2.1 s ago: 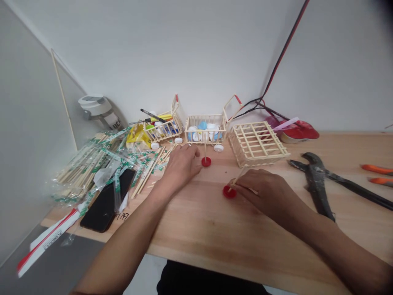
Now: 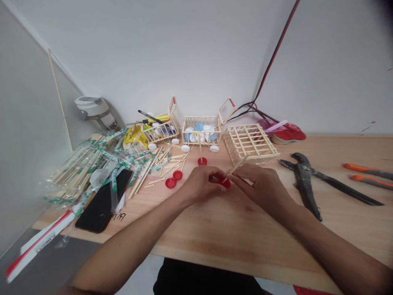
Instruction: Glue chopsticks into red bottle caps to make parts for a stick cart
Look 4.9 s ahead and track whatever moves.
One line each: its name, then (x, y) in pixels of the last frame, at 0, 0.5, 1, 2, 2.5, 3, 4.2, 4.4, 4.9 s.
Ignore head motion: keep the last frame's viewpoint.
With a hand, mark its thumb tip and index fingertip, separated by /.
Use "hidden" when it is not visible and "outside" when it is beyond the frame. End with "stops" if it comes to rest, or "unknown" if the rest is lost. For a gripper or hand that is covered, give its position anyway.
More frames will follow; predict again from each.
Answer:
red bottle cap with upright chopstick: (226, 180) (224, 182) (225, 182) (221, 174) (220, 170) (221, 169) (217, 162) stops
left hand: (225, 190)/(229, 183) (225, 190)/(227, 184) (225, 190)/(224, 187) (223, 182)/(219, 182) (218, 177)/(215, 170) (219, 181)/(216, 185) (213, 175)/(216, 175) (212, 174)/(215, 175) (212, 174)/(213, 176)
right hand: (230, 176)/(231, 184) (228, 178)/(230, 187) (229, 179)/(230, 188) (224, 172)/(229, 182) (221, 166)/(225, 177) (219, 165)/(225, 177) (217, 157)/(219, 169) stops

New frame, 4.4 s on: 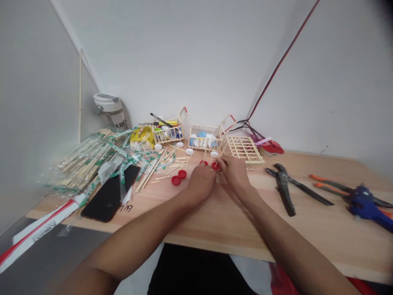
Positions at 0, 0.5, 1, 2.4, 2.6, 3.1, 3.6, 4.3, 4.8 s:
red bottle cap: (182, 174) (182, 174) (182, 174) (182, 174) (182, 174) (182, 174) (182, 174) (181, 172) (194, 187)
left hand: (213, 175)/(215, 176) (213, 174)/(213, 177) (213, 174)/(213, 176) (212, 173)/(212, 176) (210, 173)/(210, 177) (211, 164)/(204, 173) (183, 149)/(185, 148) (189, 171)/(183, 168) (198, 189)/(198, 185)
right hand: (218, 159)/(219, 169) (217, 160)/(218, 170) (217, 160)/(217, 169) (220, 160)/(217, 156) (226, 162)/(222, 156) (233, 178)/(234, 186) (232, 196)/(220, 197) (224, 193)/(218, 199) (231, 187)/(225, 191)

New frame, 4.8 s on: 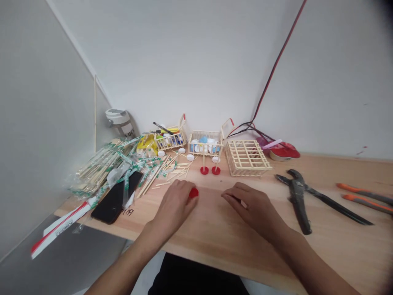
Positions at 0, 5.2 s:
red bottle cap: (193, 193) (216, 200)
left hand: (195, 197)/(195, 192) (235, 259)/(235, 259)
right hand: (227, 196)/(223, 200) (237, 209)/(237, 205)

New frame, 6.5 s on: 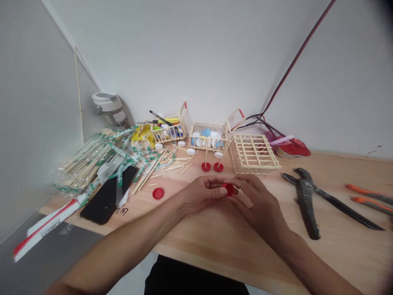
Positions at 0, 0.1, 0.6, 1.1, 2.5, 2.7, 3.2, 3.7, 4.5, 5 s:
red bottle cap with upright chopstick: (206, 165) (206, 165) (206, 165) (206, 165) (206, 165) (206, 165) (206, 165) (206, 166) (210, 174) (220, 185)
red bottle cap with upright chopstick: (219, 165) (219, 165) (219, 165) (219, 165) (219, 165) (219, 165) (219, 165) (219, 165) (219, 165) (219, 177)
red bottle cap: (230, 189) (230, 190) (226, 183) (228, 187) (222, 194) (221, 195) (221, 194) (226, 190) (230, 189) (230, 189)
left hand: (230, 192)/(234, 183) (231, 193)/(233, 184) (237, 193)/(225, 182) (234, 192)/(227, 191) (198, 173)/(198, 161) (205, 176)/(203, 162) (208, 173)/(204, 167) (206, 172)/(203, 170) (209, 181)/(207, 179) (222, 194)/(218, 192)
right hand: (231, 194)/(226, 181) (231, 195)/(226, 182) (230, 192)/(229, 190) (232, 189)/(230, 191) (226, 201)/(225, 197) (225, 202)/(224, 199) (221, 200)/(219, 190) (226, 196)/(224, 187) (230, 194)/(228, 181) (238, 185)/(235, 176)

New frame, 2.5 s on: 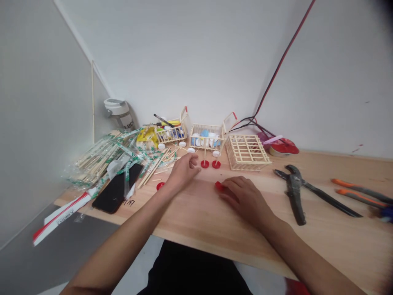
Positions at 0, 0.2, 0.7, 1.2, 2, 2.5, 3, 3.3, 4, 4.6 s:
red bottle cap with upright chopstick: (204, 162) (204, 162) (204, 162) (206, 163) (208, 169) (217, 177) (211, 180) (208, 180) (198, 180) (192, 183)
red bottle cap with upright chopstick: (216, 162) (216, 162) (216, 162) (216, 162) (216, 162) (216, 172) (216, 173) (215, 173) (215, 173) (217, 177)
red bottle cap: (219, 187) (218, 188) (218, 188) (224, 184) (227, 184) stops
left hand: (198, 169)/(198, 158) (204, 171)/(202, 159) (207, 169)/(204, 164) (205, 169)/(202, 166) (208, 176)/(206, 174) (220, 186)/(215, 184) (211, 188)/(210, 184) (207, 188)/(207, 185) (198, 187)/(197, 185) (193, 191)/(190, 188)
right hand: (223, 193)/(222, 189) (222, 193)/(221, 191) (219, 192)/(216, 183) (223, 188)/(222, 181) (227, 186)/(225, 175) (233, 177)/(230, 171) (228, 176)/(223, 167) (225, 180)/(222, 176) (218, 180)/(216, 186) (221, 177)/(222, 173)

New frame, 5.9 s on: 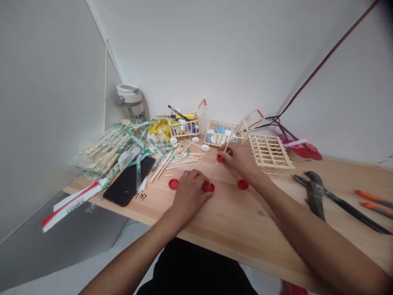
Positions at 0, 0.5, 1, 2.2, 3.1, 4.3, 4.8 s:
red bottle cap with upright chopstick: (209, 185) (210, 184) (215, 186) (222, 186) (215, 174) stops
red bottle cap: (243, 184) (243, 184) (243, 184) hidden (238, 193) (235, 193) (232, 194)
left hand: (210, 193)/(208, 188) (211, 192)/(208, 187) (216, 194)/(213, 190) (225, 195)/(220, 191) (204, 187)/(205, 175) (235, 198)/(234, 194) (233, 198)/(234, 194)
right hand: (222, 153)/(222, 154) (233, 158)/(229, 160) (228, 184)/(225, 181) (243, 186)/(239, 183) (240, 198)/(236, 192) unknown

